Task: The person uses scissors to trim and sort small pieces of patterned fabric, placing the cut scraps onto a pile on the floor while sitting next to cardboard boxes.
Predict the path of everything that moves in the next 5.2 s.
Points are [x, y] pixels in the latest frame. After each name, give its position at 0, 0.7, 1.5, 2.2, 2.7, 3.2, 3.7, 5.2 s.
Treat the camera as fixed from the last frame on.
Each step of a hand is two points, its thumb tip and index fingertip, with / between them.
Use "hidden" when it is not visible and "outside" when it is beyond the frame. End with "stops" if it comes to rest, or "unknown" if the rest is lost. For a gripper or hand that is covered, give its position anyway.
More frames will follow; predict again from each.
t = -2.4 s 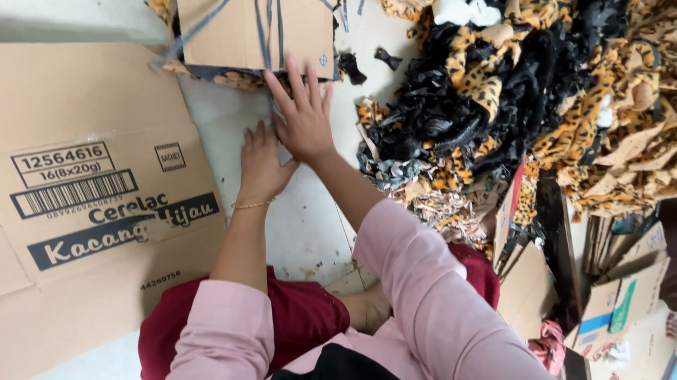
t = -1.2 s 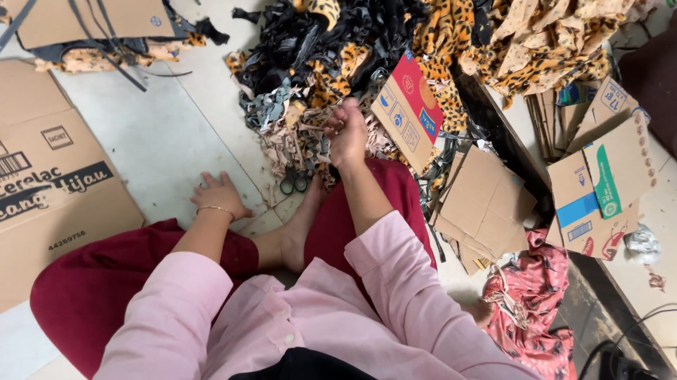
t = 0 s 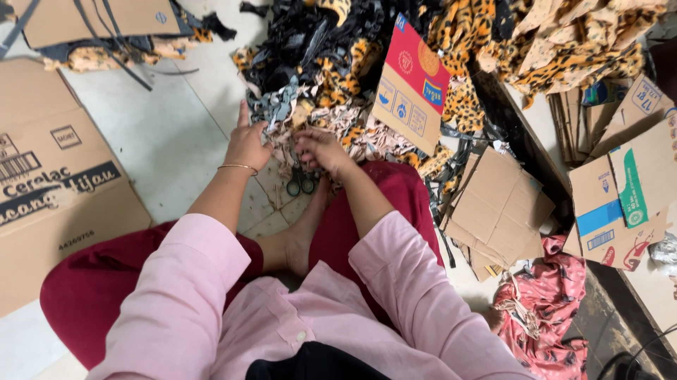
long black plastic strap: hidden [204, 182] [186, 173] [173, 167] [166, 140] [190, 159] [166, 151] [254, 149]
left hand: [269, 145]/[266, 127] [170, 165]/[178, 172] [69, 173]/[80, 164] [121, 156]/[123, 171] [118, 161]/[111, 178] [132, 176]/[127, 197] [211, 194]/[197, 158] [432, 172]/[440, 159]
right hand: [297, 140]/[296, 135] [322, 112]/[318, 118] [274, 177]/[279, 172] [273, 169]/[276, 169] [240, 96]/[245, 89] [335, 39]/outside [218, 197]/[214, 162] [442, 175]/[446, 170]

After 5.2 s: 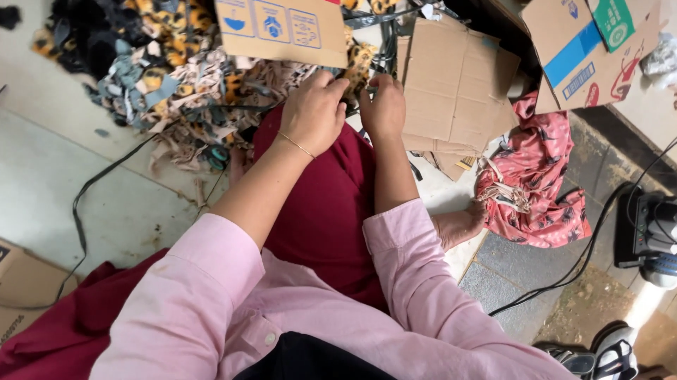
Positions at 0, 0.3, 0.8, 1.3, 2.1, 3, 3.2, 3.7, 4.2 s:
long black plastic strap: [85, 192] [85, 192] [85, 192] [85, 192] [85, 192] [85, 192] [85, 192] [55, 219] [44, 212]
long black plastic strap: [370, 89] [380, 88] [346, 42] [81, 152] [52, 239] [90, 220] [72, 228] [86, 213] [123, 260]
left hand: [343, 103]/[346, 82] [360, 101]/[363, 86] [326, 62]/[337, 62] outside [110, 198]/[123, 211] [138, 196]/[145, 212] [136, 207]/[145, 219] [107, 224]/[107, 223] [132, 184]/[119, 168]
right hand: [368, 93]/[372, 84] [367, 93]/[372, 94] [326, 83]/[324, 91] [240, 123]/[250, 123] [116, 231]/[132, 236] outside [100, 203]/[92, 198] [149, 215]/[145, 209] [109, 137]/[116, 141]

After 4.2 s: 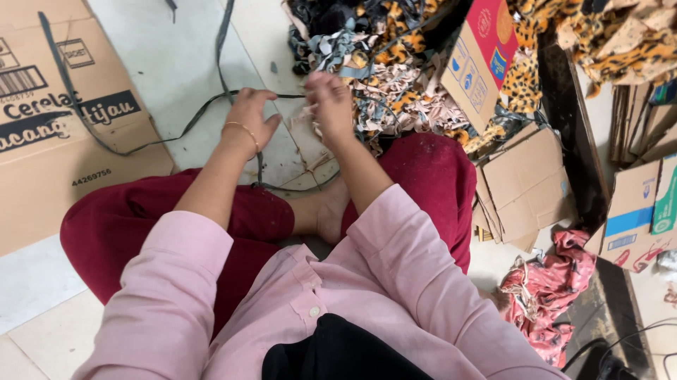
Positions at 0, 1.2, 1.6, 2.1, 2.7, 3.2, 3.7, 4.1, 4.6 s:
long black plastic strap: [217, 98] [112, 151] stops
cardboard square with red printed side: [480, 61] [242, 40] [205, 77] [217, 82] [225, 99] [231, 103] [234, 107] [234, 107] [230, 100]
left hand: [277, 118]/[274, 99] [164, 4]/outside [168, 107]/[169, 88] [183, 120]/[163, 103] [198, 136]/[168, 99] [230, 144]/[204, 114] [233, 147]/[207, 117] [234, 146]/[207, 116] [225, 128]/[215, 113]
right hand: [312, 77]/[309, 82] [341, 69]/[338, 44] [318, 106]/[300, 90] [285, 127]/[290, 123] [282, 126]/[293, 126] [264, 152]/[259, 132] [267, 151]/[262, 136] stops

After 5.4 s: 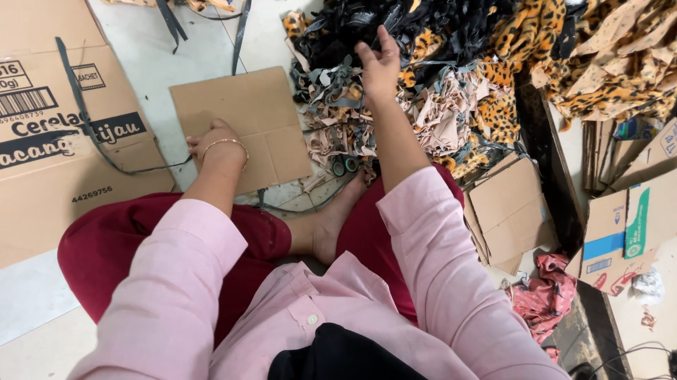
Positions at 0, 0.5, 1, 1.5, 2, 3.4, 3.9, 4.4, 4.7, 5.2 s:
black-handled scissors: [343, 160] [343, 160] [343, 160] [343, 160] [343, 160] [400, 148] [407, 114] [395, 79] [393, 80] [404, 77]
black fabric strip with yellow marks: hidden [393, 29] [401, 81] [424, 72] [380, 62] [363, 61] [346, 53] [370, 87] [367, 57] [365, 60]
left hand: [236, 165]/[210, 132] [366, 48]/[344, 74] [403, 86]/[412, 66] [399, 98]/[406, 73] [379, 78]/[374, 62] [375, 64]/[362, 65] [336, 67]/[337, 34] [352, 114]/[378, 83] [368, 41]/[353, 55] [381, 27]/[373, 26]
right hand: [359, 44]/[382, 25] [408, 60]/[412, 50] [440, 61]/[429, 60] [443, 69]/[452, 64] [405, 108]/[399, 106] [413, 165]/[400, 148] [415, 141]/[406, 126] [401, 100]/[394, 89] [398, 105]/[390, 89] [415, 97]/[404, 87]

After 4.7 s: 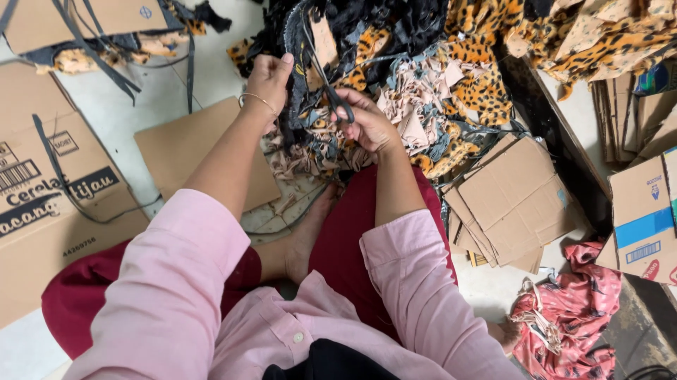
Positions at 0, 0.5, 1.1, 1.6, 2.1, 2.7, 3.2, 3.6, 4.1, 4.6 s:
black-handled scissors: [329, 87] [344, 78] [332, 86] [333, 89] [332, 92] [337, 79] [267, 104] [228, 114] [203, 94] [212, 80]
black fabric strip with yellow marks: [296, 69] [301, 68] [311, 92] [311, 99] [315, 106] [276, 73] [195, 97] [155, 149] [148, 132] [137, 123]
left hand: [289, 54]/[283, 70] [306, 34]/[297, 36] [315, 67]/[313, 71] [321, 82]/[318, 84] [323, 97]/[317, 101] [291, 51]/[287, 40] [167, 52]/[159, 61] [141, 146]/[130, 154] [149, 147]/[142, 144] [158, 141]/[162, 132]
right hand: [334, 112]/[326, 97] [353, 100]/[345, 91] [340, 105]/[330, 97] [341, 111]/[333, 102] [341, 112]/[333, 108] [328, 97]/[336, 83] [253, 133]/[261, 105] [234, 141]/[235, 114] [224, 115]/[212, 94] [223, 101]/[215, 74]

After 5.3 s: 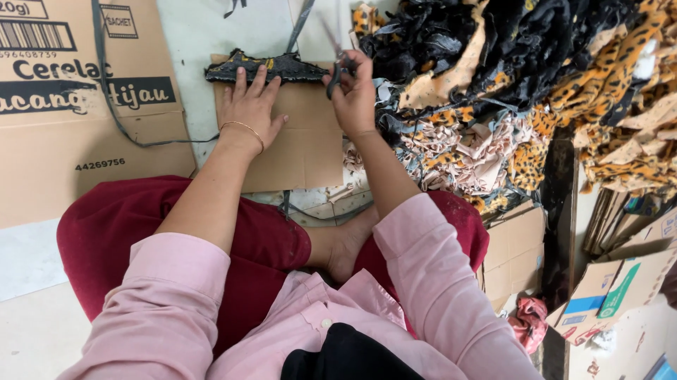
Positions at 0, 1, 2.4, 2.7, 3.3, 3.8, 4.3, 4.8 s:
black-handled scissors: [341, 58] [494, 85] [479, 104] [477, 104] [475, 107] [478, 117] [452, 111] [489, 100]
black fabric strip with yellow marks: [270, 69] [349, 92] stops
black fabric strip with yellow marks: hidden [461, 101] [455, 82] [443, 95] [440, 107] [434, 72] [418, 63] [423, 75]
left hand: [285, 116]/[277, 78] [440, 116]/[445, 105] [476, 65]/[477, 58] [469, 78]/[465, 75] [458, 94]/[459, 97] [436, 61]/[433, 37] [428, 74]/[412, 28] [424, 100]/[421, 45]
right hand: [325, 81]/[343, 56] [471, 89]/[500, 88] [471, 126]/[454, 103] [468, 126]/[457, 104] [465, 130]/[453, 116] [475, 145]/[453, 130] [448, 136]/[427, 123] [469, 105]/[465, 87]

